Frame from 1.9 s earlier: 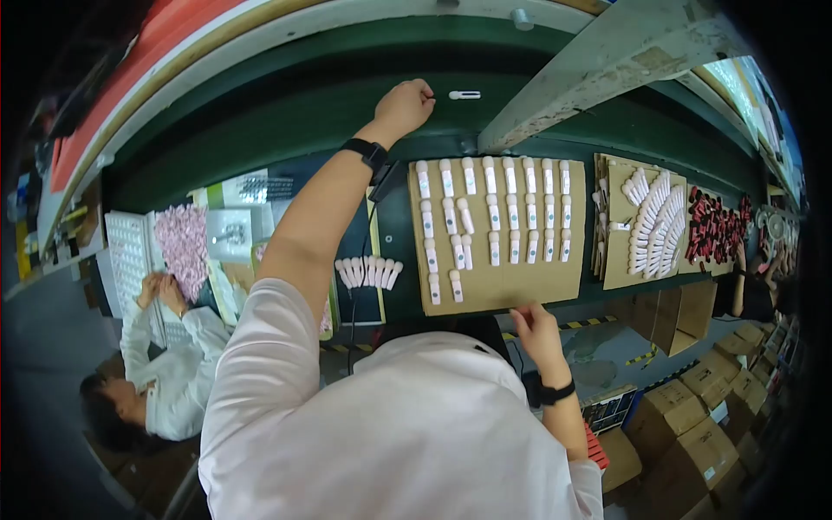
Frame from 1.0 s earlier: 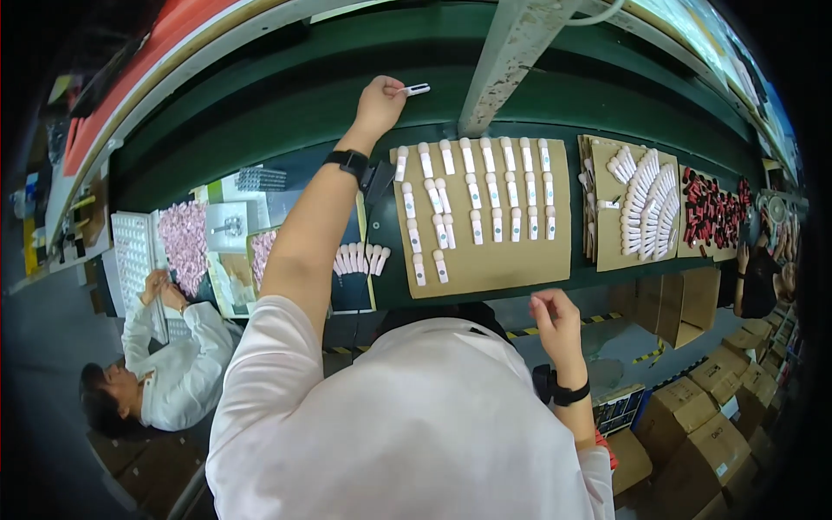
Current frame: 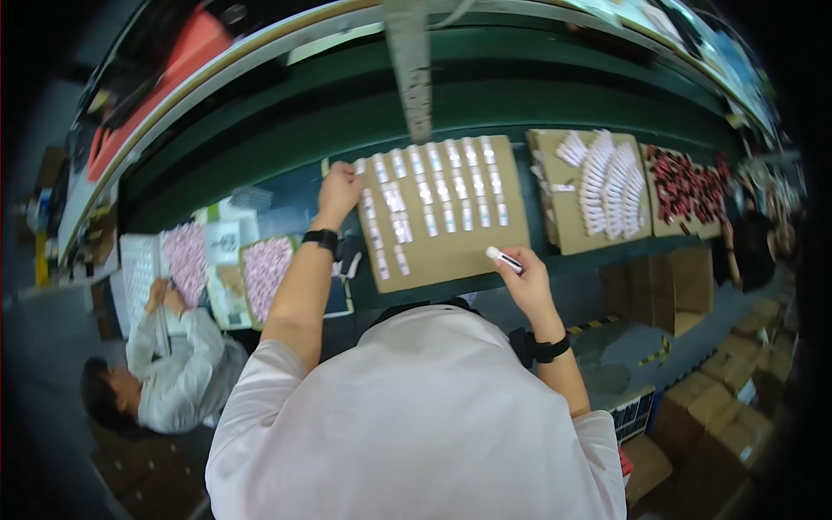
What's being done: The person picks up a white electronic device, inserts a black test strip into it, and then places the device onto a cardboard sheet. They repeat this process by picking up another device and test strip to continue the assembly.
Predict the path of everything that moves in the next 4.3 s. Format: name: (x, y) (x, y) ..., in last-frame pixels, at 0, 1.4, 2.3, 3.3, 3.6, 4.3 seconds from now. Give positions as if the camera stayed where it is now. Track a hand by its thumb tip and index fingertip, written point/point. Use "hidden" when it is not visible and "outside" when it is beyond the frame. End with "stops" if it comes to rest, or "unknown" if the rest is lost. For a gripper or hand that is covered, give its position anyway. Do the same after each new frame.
white wand-shaped device: (506, 260) (483, 261) (534, 299) (420, 250) (418, 257) hidden
left hand: (359, 178)/(349, 173) (465, 265)/(469, 246) (512, 307)/(513, 291) (377, 279)/(373, 273) (380, 272)/(374, 267) (416, 256)/(410, 255)
right hand: (493, 263)/(497, 258) (482, 274)/(484, 255) (533, 305)/(535, 289) (417, 259)/(430, 255) (428, 260)/(439, 254) (562, 205)/(564, 197)

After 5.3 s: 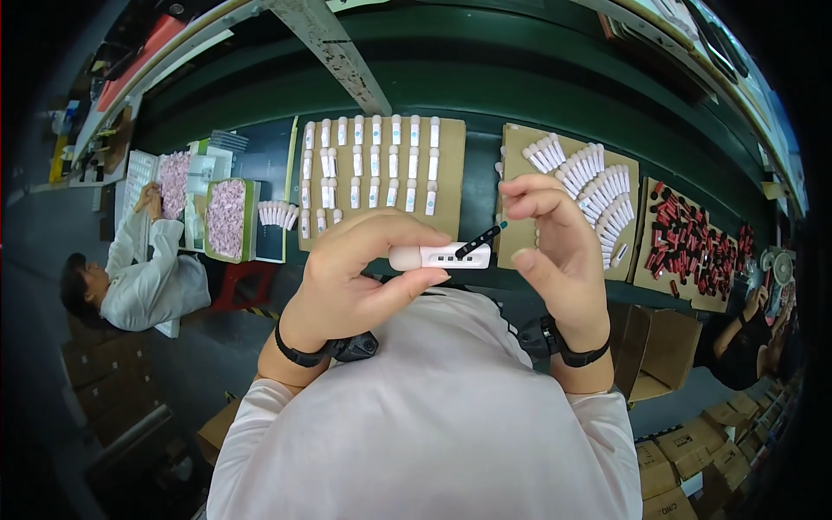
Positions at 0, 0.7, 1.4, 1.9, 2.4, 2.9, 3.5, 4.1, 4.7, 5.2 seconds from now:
white wand-shaped device: (439, 256) (419, 278) (398, 247) (396, 235) (388, 250) (404, 233) (436, 251) (403, 201) (316, 206) (318, 213)
black button strip: (478, 240) (470, 251) (495, 221) (493, 223) (487, 234) (481, 246) (493, 264) (459, 220) (542, 9) hidden
left hand: (440, 276)/(438, 239) (421, 292)/(418, 260) (401, 258)/(387, 229) (411, 255)/(383, 202) (406, 269)/(373, 213) (417, 253)/(387, 200) (453, 272)/(435, 216) (417, 227)/(397, 183) (323, 218)/(310, 197) (325, 224)/(313, 203)
right hand: (504, 256)/(513, 220) (479, 254)/(490, 254) (504, 261)/(500, 254) (499, 287)/(484, 271) (488, 296)/(478, 279) (457, 303)/(460, 290) (451, 321)/(457, 310) (442, 257)/(444, 244) (543, 7)/(535, 16) outside/(534, 12)

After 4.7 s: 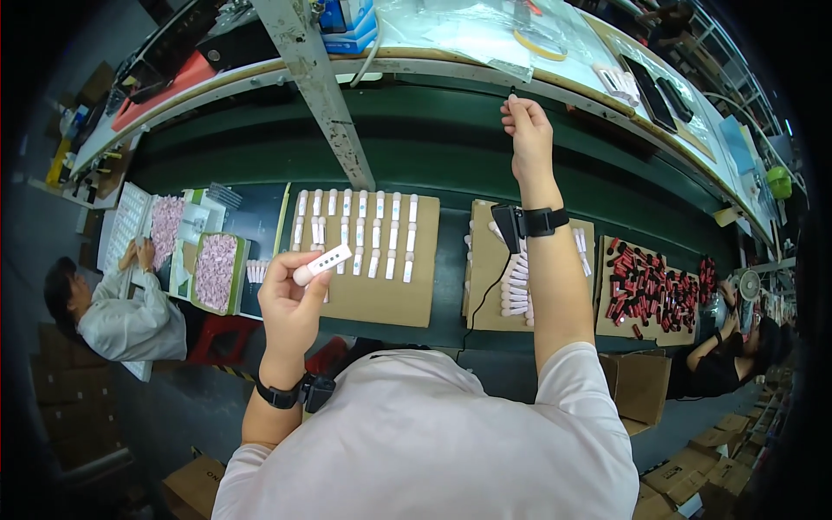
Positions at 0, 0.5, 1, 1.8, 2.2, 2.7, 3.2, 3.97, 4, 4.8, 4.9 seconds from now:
white wand-shaped device: (322, 264) (323, 271) (374, 295) (416, 399) (595, 364) (670, 348) (669, 339) (537, 313) (536, 315) hidden hidden
left hand: (326, 275)/(317, 256) (327, 280)/(317, 261) (373, 307)/(366, 282) (429, 400)/(428, 387) (489, 379)/(492, 365) (558, 358)/(556, 352) (578, 358)/(576, 353) (441, 409)/(439, 401) (431, 410)/(429, 403) (387, 339)/(384, 333) (387, 336)/(385, 330)
right hand: (511, 98)/(504, 105) (511, 87)/(504, 101) (440, 228)/(435, 212) (441, 412)/(445, 405) (594, 377)/(599, 371) (668, 349)/(668, 352) (668, 344)/(668, 346) (537, 326)/(540, 315) (531, 323)/(534, 312) (494, 239)/(499, 232) (494, 242)/(500, 236)

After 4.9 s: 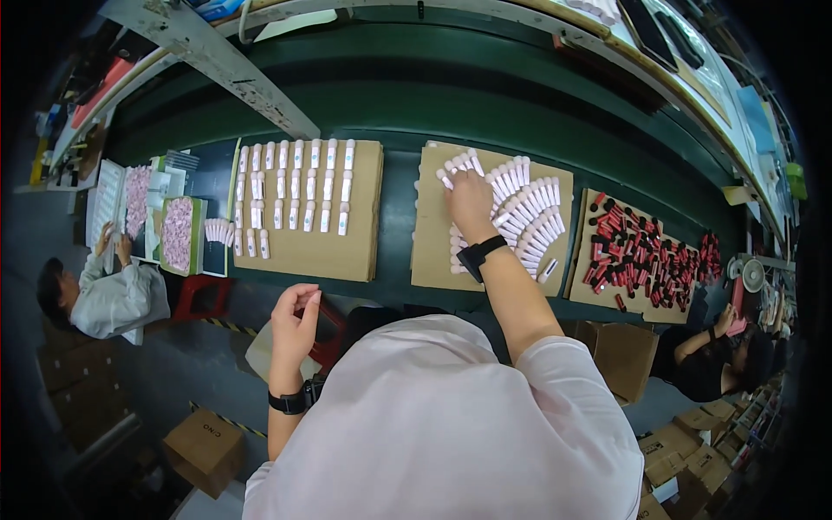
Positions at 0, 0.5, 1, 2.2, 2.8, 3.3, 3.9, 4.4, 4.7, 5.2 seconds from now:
white wand-shaped device: (446, 179) (344, 248) (156, 304) (118, 284) (134, 282) (138, 283) (199, 244) (219, 244) stops
left hand: (313, 296)/(312, 289) (309, 269)/(307, 247) (198, 309)/(188, 283) (163, 275)/(196, 257) (186, 277)/(217, 260) (185, 278)/(215, 262) (243, 247)/(240, 238) (248, 248)/(242, 240) (245, 240)/(230, 222) (241, 246)/(222, 233)
right hand: (449, 189)/(456, 182) (371, 255)/(374, 237) (236, 309)/(226, 284) (176, 264)/(181, 233) (199, 243)/(203, 223) (197, 246)/(202, 227) (285, 241)/(283, 223) (318, 269)/(319, 253) (344, 281)/(347, 269) (451, 235)/(456, 229)

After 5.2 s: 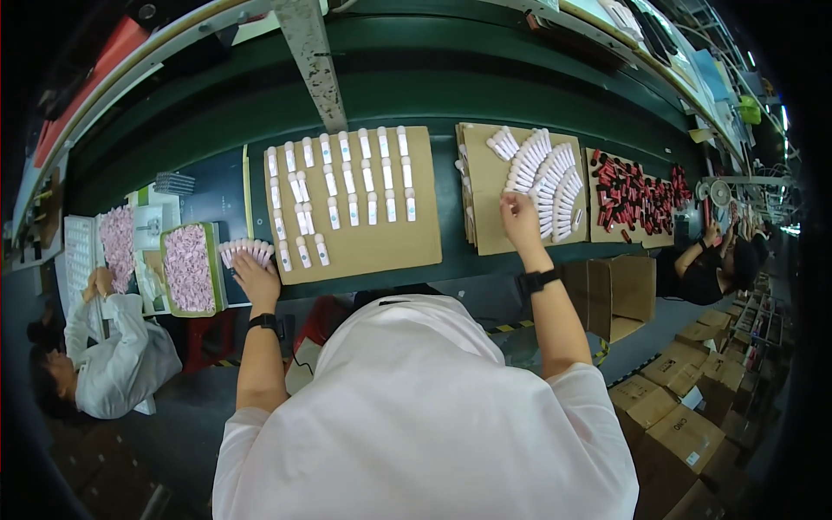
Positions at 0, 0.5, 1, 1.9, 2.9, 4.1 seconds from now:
white wand-shaped device: (498, 148) (493, 151) (444, 185) (408, 286) (413, 293) (277, 269)
left hand: (263, 266)/(236, 256) (248, 273)/(227, 264) (371, 228)/(366, 189) (407, 303)/(399, 267) unknown
right hand: (499, 203)/(500, 197) (497, 158)/(502, 154) (459, 196)/(456, 179) (438, 298)/(440, 258) (439, 309)/(445, 268) (414, 265)/(409, 255)

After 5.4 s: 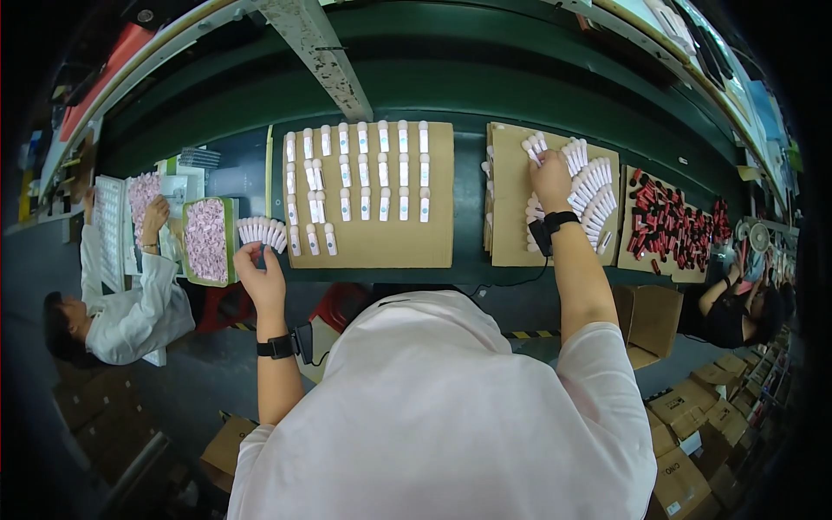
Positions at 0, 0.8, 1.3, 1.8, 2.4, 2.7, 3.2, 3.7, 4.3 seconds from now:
white wand-shaped device: (532, 152) (360, 313) (294, 369) (291, 363) (261, 303) (221, 244) (261, 260) (258, 247) (250, 254)
left hand: (266, 250)/(257, 246) (383, 300)/(382, 269) (351, 330)/(341, 311) (347, 325)/(340, 306) (320, 281)/(307, 247) (242, 241)/(238, 229) (270, 261)/(266, 258) (268, 250)/(259, 246) (255, 253)/(245, 249)
right hand: (534, 160)/(541, 158) (423, 296)/(428, 268) unknown

